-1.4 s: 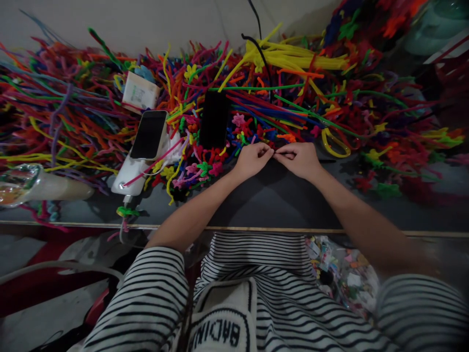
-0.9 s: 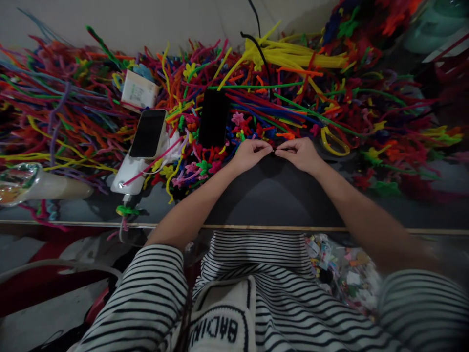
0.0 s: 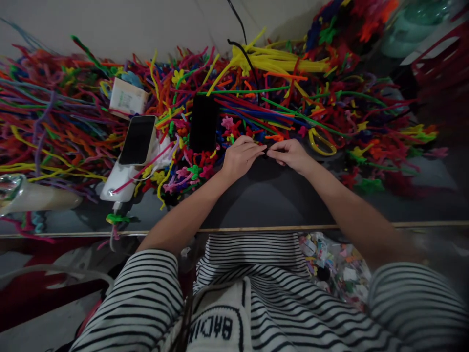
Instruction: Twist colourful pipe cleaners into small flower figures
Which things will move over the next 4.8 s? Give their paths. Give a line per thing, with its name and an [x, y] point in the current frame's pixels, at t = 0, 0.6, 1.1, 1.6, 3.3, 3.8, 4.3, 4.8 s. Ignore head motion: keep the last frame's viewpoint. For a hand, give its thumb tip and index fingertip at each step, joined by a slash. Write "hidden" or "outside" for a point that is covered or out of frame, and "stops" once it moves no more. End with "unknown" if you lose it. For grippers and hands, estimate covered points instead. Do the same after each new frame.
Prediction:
left hand: [263, 152]/[267, 147] [259, 148]/[260, 151] [256, 144]/[259, 152] [261, 154]/[264, 152] [297, 268]/[302, 274] [309, 238]/[319, 234] [258, 145]/[256, 148] [254, 145]/[253, 147]
right hand: [264, 154]/[267, 155] [260, 155]/[262, 156] [263, 154]/[262, 155] [263, 156]/[260, 157] [268, 149]/[265, 155] [270, 148]/[264, 145] [271, 145]/[265, 142] [268, 147]/[263, 145]

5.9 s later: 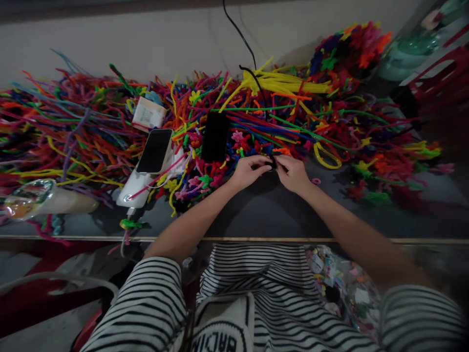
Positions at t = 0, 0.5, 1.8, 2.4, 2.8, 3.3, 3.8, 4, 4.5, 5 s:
black pipe cleaner: [273, 162] [269, 160] [270, 162] [273, 164] [271, 171] [270, 166] [268, 161] [269, 163] [268, 169] [268, 171]
left hand: [271, 167]/[272, 163] [267, 164]/[267, 163] [275, 160]/[269, 171] [271, 165]/[270, 165] [271, 169]/[267, 174] [268, 166]/[266, 169] [266, 161]/[263, 163] [268, 160]/[265, 164] [263, 168]/[270, 164] [259, 170]/[267, 165]
right hand: [275, 163]/[266, 162] [276, 164]/[265, 157] [271, 164]/[269, 162] [272, 167]/[272, 165] [271, 174]/[270, 174] [268, 166]/[268, 165] unknown

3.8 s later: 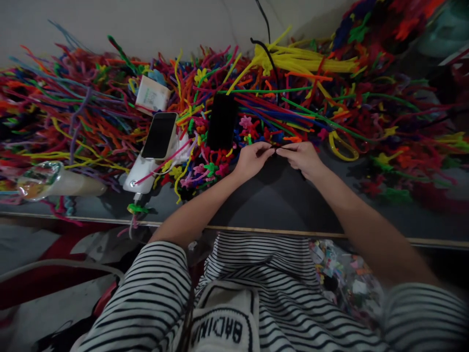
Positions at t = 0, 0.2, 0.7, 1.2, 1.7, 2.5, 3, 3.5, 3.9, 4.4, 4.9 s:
black pipe cleaner: [276, 151] [278, 153] [277, 159] [276, 161] [274, 158] [275, 151] [273, 151] [275, 153] [276, 154] [277, 152] [274, 145]
left hand: [274, 150]/[271, 152] [277, 149]/[274, 154] [271, 158]/[278, 154] [266, 160]/[276, 154] [271, 160]/[268, 160] [270, 152]/[275, 148] [270, 150]/[267, 158] [271, 152]/[274, 147] [272, 157]/[277, 151] [274, 155]/[274, 153] [266, 140]/[267, 143]

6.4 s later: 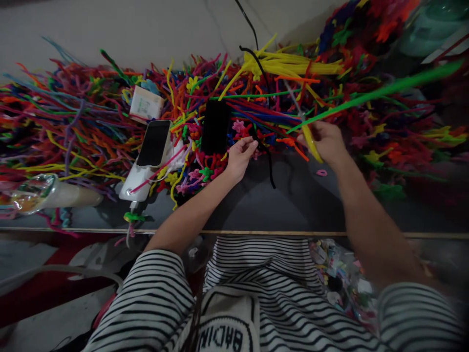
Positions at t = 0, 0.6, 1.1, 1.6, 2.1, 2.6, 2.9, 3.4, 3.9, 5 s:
black pipe cleaner: [267, 157] [263, 158] [266, 156] [264, 154] [261, 154] [275, 162] [273, 151] [272, 159] [273, 154] [280, 150]
yellow-handled scissors: hidden [283, 153] [283, 151] [326, 121] [332, 135] stops
long green pipe cleaner: hidden [268, 178] [270, 181] [281, 179] [265, 177] [299, 111] [280, 127] stops
left hand: [260, 140]/[256, 140] [257, 138]/[252, 138] [257, 137]/[253, 138] [254, 138]/[250, 136] [252, 136]/[247, 136] [265, 142]/[258, 146] [258, 140]/[251, 142] [264, 148]/[263, 144] [271, 155]/[272, 154] unknown

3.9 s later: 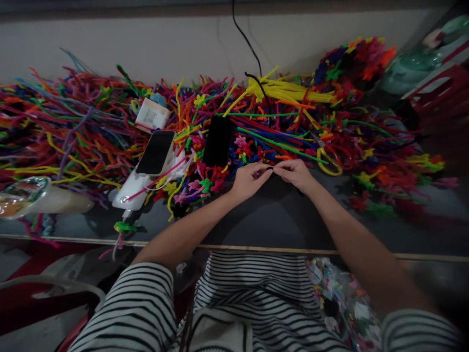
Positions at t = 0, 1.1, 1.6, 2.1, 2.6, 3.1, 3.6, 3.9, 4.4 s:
right hand: [273, 169]/[271, 173] [271, 162]/[273, 167] [271, 163]/[273, 168] [269, 164]/[270, 169] [269, 167]/[267, 170] [268, 169]/[266, 172] [270, 169]/[267, 169] [270, 168]/[269, 169] [282, 169]/[272, 164]

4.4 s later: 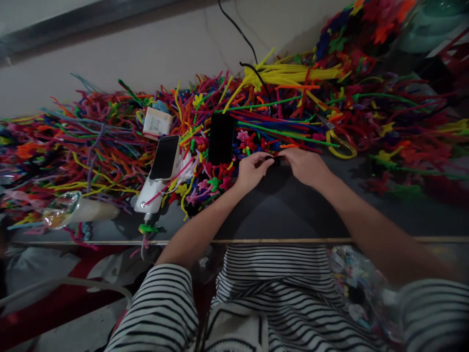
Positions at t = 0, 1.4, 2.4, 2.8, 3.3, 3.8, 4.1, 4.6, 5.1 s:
black pipe cleaner: [278, 159] [276, 160] [273, 159] [276, 164] [273, 157] [274, 166] [277, 172] [276, 163] [276, 162]
left hand: [275, 160]/[272, 160] [279, 161]/[269, 160] [274, 158]/[262, 160] [275, 160]/[260, 166] [271, 159]/[266, 162] [266, 167]/[273, 164] [269, 171]/[277, 168] [275, 164]/[274, 162] [272, 161]/[271, 168]
right hand: [288, 159]/[276, 155] [274, 160]/[272, 162] [268, 168]/[266, 168] [268, 172]/[266, 168] [272, 161]/[273, 167] [273, 170]/[273, 171] [276, 179]/[275, 178] [275, 170]/[277, 169] [273, 168]/[277, 164]

